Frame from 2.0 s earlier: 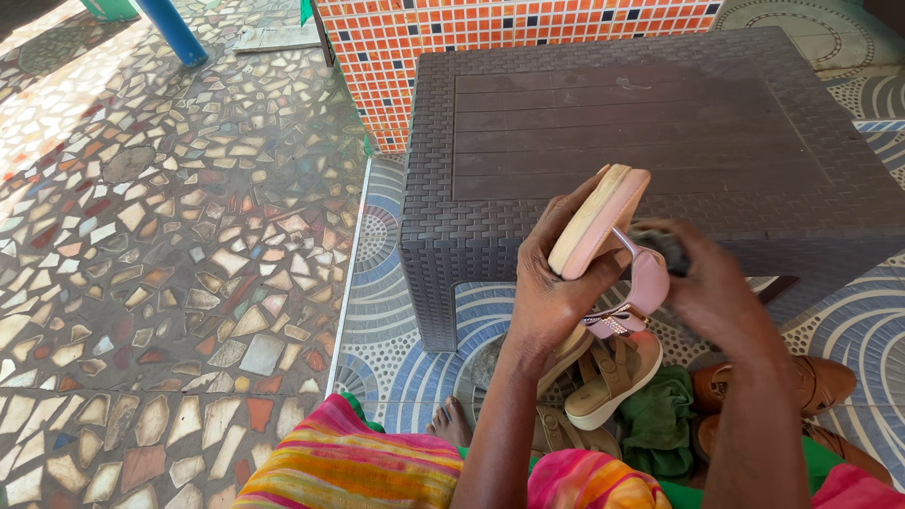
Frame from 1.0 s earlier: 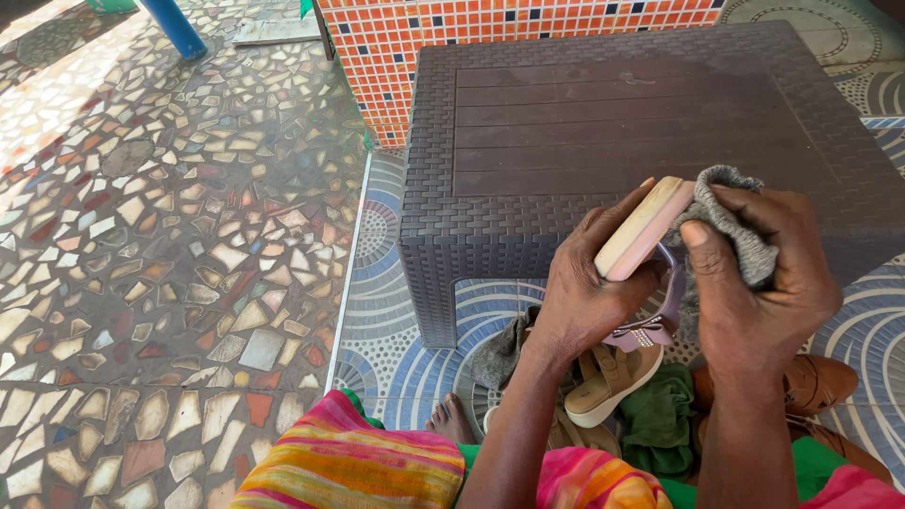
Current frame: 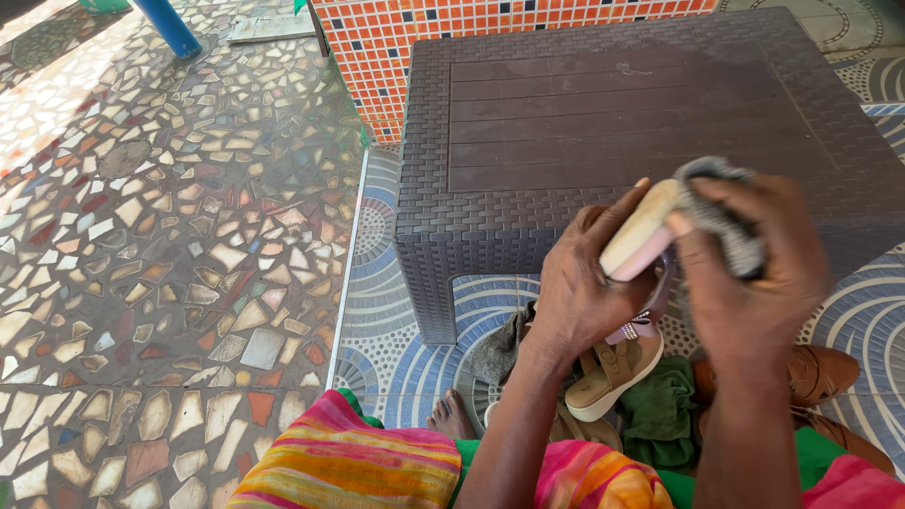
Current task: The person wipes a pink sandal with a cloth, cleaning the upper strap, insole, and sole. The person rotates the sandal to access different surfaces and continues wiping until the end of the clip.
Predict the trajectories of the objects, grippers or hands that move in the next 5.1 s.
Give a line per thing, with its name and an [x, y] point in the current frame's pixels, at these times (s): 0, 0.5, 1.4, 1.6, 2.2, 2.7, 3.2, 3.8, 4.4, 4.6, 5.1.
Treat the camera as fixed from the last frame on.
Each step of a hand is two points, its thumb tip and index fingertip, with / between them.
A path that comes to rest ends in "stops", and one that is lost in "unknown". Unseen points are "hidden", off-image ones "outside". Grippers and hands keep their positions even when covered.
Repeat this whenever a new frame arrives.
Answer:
pink sandal: [641, 238] [628, 244] [660, 255] [667, 260] [669, 270] [663, 300] [633, 286] [602, 263] [595, 263] [600, 263] [658, 306]
grey cloth: [718, 219] [697, 227] [755, 229] [762, 231] [770, 231] [762, 240] [726, 242] [690, 242] [682, 241] [688, 240] [756, 228]
left hand: [654, 265]/[639, 179] [655, 261]/[641, 177] [658, 284]/[666, 190] [669, 293]/[676, 197] [677, 292]/[687, 208] [664, 288]/[665, 236] [606, 249]/[619, 240] [570, 246]/[582, 227] [566, 242]/[572, 229] [565, 235]/[563, 223] [634, 254]/[650, 250]
right hand: [675, 211]/[702, 186] [655, 227]/[682, 208] [722, 217]/[735, 200] [736, 209]/[740, 197] [747, 219]/[751, 210] [761, 221]/[758, 204] [700, 227]/[705, 215] [661, 240]/[660, 224] [656, 238]/[652, 223] [659, 238]/[660, 221] [731, 208]/[737, 198]

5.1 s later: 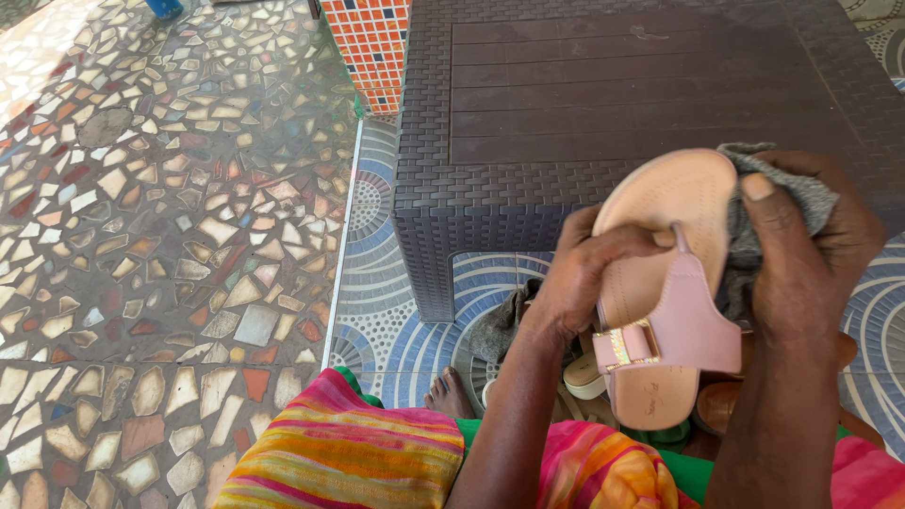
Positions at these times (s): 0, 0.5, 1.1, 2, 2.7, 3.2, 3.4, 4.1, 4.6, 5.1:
pink sandal: [665, 287] [667, 278] [621, 256] [554, 216] [603, 178] [582, 180] [579, 178] [573, 176] [602, 186] [601, 182]
grey cloth: [775, 205] [765, 198] [708, 216] [673, 244] [676, 272] [684, 229] [690, 229] [657, 249] [671, 236] [679, 241]
left hand: [642, 232]/[656, 228] [640, 231]/[648, 233] [593, 224]/[570, 197] [491, 188]/[488, 177] [550, 191]/[602, 173] [558, 189]/[577, 160] [556, 186]/[583, 160] [564, 195]/[575, 159] [588, 194]/[587, 162] [597, 191]/[595, 155]
right hand: [750, 183]/[756, 172] [746, 183]/[747, 166] [673, 207]/[675, 191] [641, 240]/[633, 234] [648, 239]/[640, 216] [644, 225]/[649, 200] [650, 226]/[654, 202] [619, 250]/[620, 195] [639, 223]/[642, 187] [638, 229]/[642, 187]

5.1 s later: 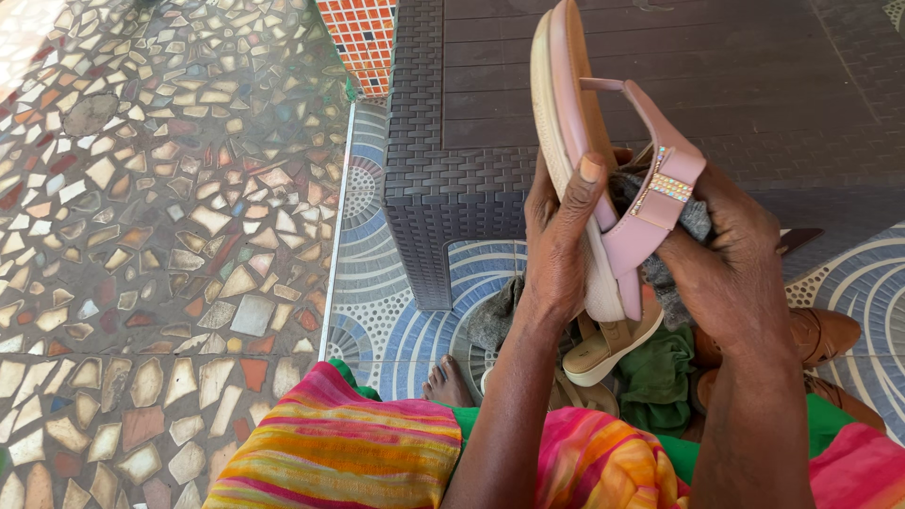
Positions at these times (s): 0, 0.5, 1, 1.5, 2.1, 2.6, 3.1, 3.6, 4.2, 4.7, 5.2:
pink sandal: [597, 163] [620, 169] [626, 167] [626, 166] [635, 175] [656, 170] [676, 175] [647, 171] [656, 179] [683, 185] [648, 180]
grey cloth: [679, 223] [691, 234] [708, 236] [739, 234] [796, 185] [773, 178] [766, 156] [711, 156] [722, 156] [791, 144] [717, 154]
left hand: [592, 172]/[591, 134] [591, 178]/[564, 98] [609, 176]/[558, 102] [609, 172]/[558, 105] [618, 172]/[570, 109] [664, 190]/[591, 108] [692, 208]/[622, 117] [655, 188]/[601, 112] [665, 202]/[610, 116] [717, 224]/[643, 125] [672, 198]/[608, 116]
right hand: [636, 212]/[640, 167] [679, 203]/[684, 158] [682, 205]/[683, 159] [707, 225]/[706, 182] [806, 185]/[814, 149] [753, 179]/[779, 162] [723, 190]/[780, 126] [670, 195]/[717, 116] [685, 184]/[727, 123] [744, 168]/[791, 116] [676, 183]/[722, 132]

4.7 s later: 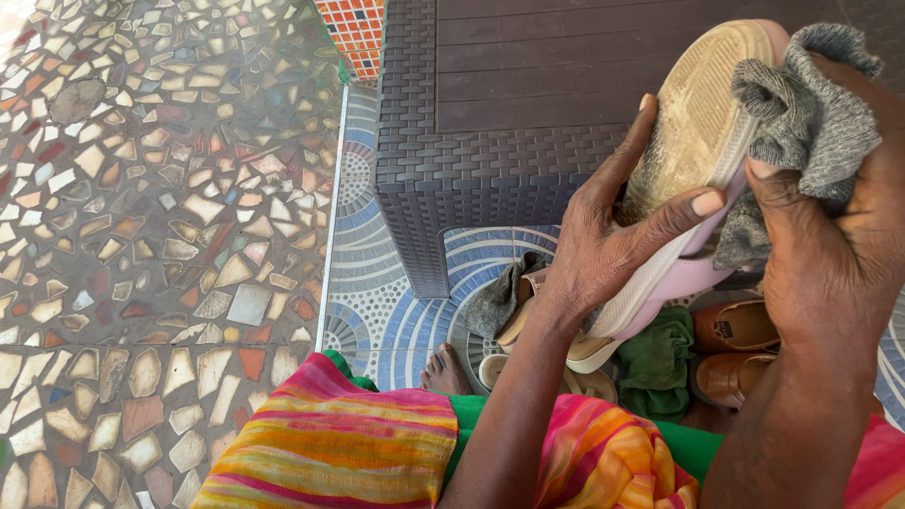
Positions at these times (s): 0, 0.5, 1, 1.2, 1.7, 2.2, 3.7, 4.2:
pink sandal: [686, 170] [649, 165] [671, 165] [666, 164] [660, 169] [664, 165] [509, 113] [415, 156]
grey cloth: [803, 124] [723, 136] [768, 134] [749, 134] [742, 138] [746, 137] [546, 205] [518, 226]
left hand: [722, 211]/[645, 107] [675, 183]/[608, 97] [709, 194]/[632, 109] [701, 186]/[622, 105] [700, 185]/[622, 103] [702, 184]/[622, 110] [501, 153]/[460, 99] [347, 185]/[379, 136]
right hand: [752, 150]/[803, 94] [679, 167]/[729, 112] [723, 177]/[777, 115] [708, 174]/[754, 123] [711, 186]/[747, 128] [716, 187]/[755, 128] [549, 241]/[536, 167] [525, 251]/[506, 211]

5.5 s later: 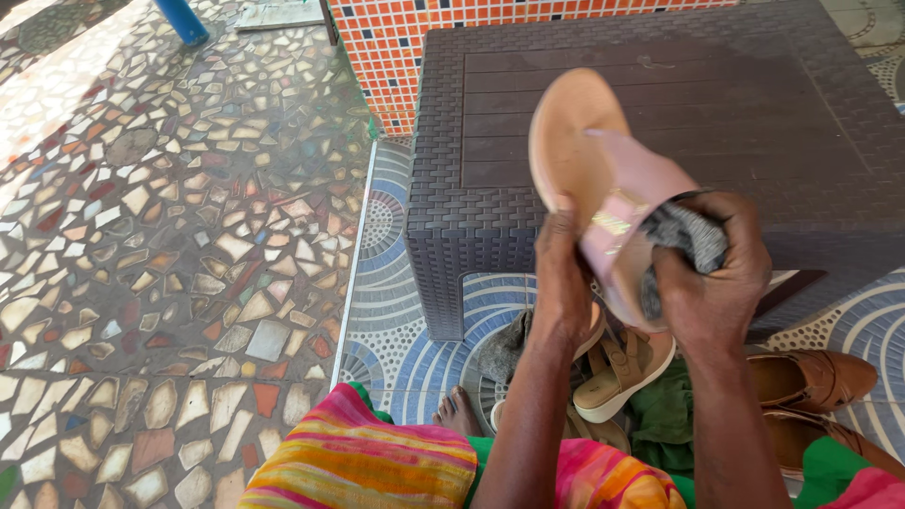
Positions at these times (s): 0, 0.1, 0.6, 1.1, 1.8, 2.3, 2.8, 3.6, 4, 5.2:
pink sandal: [604, 195] [587, 201] [622, 223] [667, 261] [669, 284] [661, 284] [642, 263] [568, 205] [544, 211] [597, 187]
grey cloth: [682, 247] [671, 247] [694, 203] [781, 197] [770, 215] [725, 220] [733, 230] [662, 261] [636, 255] [659, 216]
left hand: [558, 199]/[585, 194] [530, 200]/[567, 191] [569, 204]/[607, 206] [646, 251]/[658, 242] [680, 286]/[659, 230] [674, 280]/[660, 238] [631, 260]/[625, 216] [487, 203]/[532, 174] [507, 214]/[534, 185] [614, 210]/[569, 183]
right hand: [668, 237]/[684, 214] [660, 246]/[673, 221] [690, 218]/[695, 165] [722, 204]/[741, 193] [718, 208]/[749, 171] [689, 214]/[705, 194] [718, 223]/[704, 213] [621, 269]/[616, 254] [619, 258]/[608, 248] [619, 234]/[659, 187]

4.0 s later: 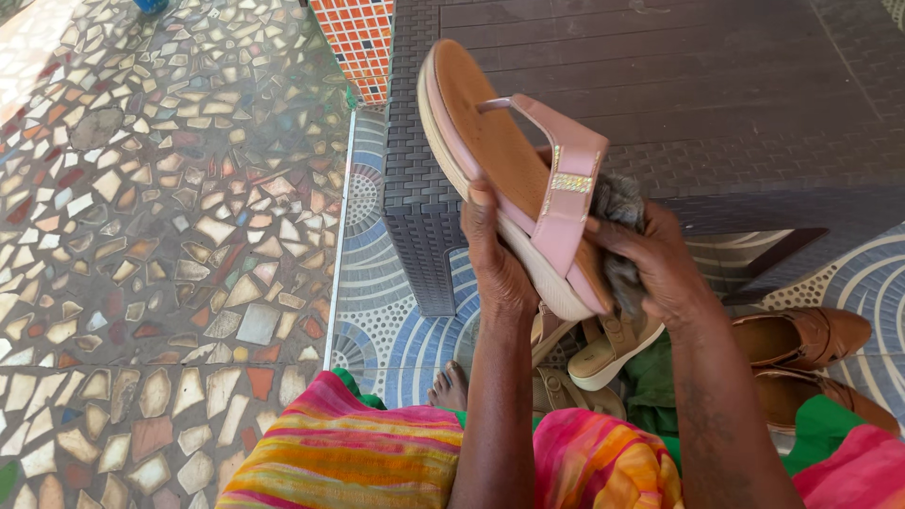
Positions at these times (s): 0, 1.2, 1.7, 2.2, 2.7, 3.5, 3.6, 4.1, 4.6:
pink sandal: [520, 181] [574, 153] [497, 150] [453, 165] [451, 197] [544, 185] [547, 189] [536, 183] [563, 184]
grey cloth: [619, 223] [639, 181] [576, 197] [515, 229] [568, 222] [593, 227] [606, 228] [592, 243] [615, 199]
left hand: [477, 187]/[509, 153] [591, 176]/[546, 149] [500, 171]/[489, 154] [464, 166]/[428, 154] [396, 200]/[422, 156] [538, 169]/[534, 158] [533, 167]/[555, 169] [511, 180]/[553, 170] [536, 175]/[584, 164]
right hand: [601, 227]/[591, 217] [597, 202]/[637, 148] [531, 221]/[569, 159] [509, 256]/[505, 218] [549, 227]/[556, 198] [582, 213]/[587, 181] [582, 218]/[585, 182] [601, 258]/[581, 168] [621, 207]/[634, 164]

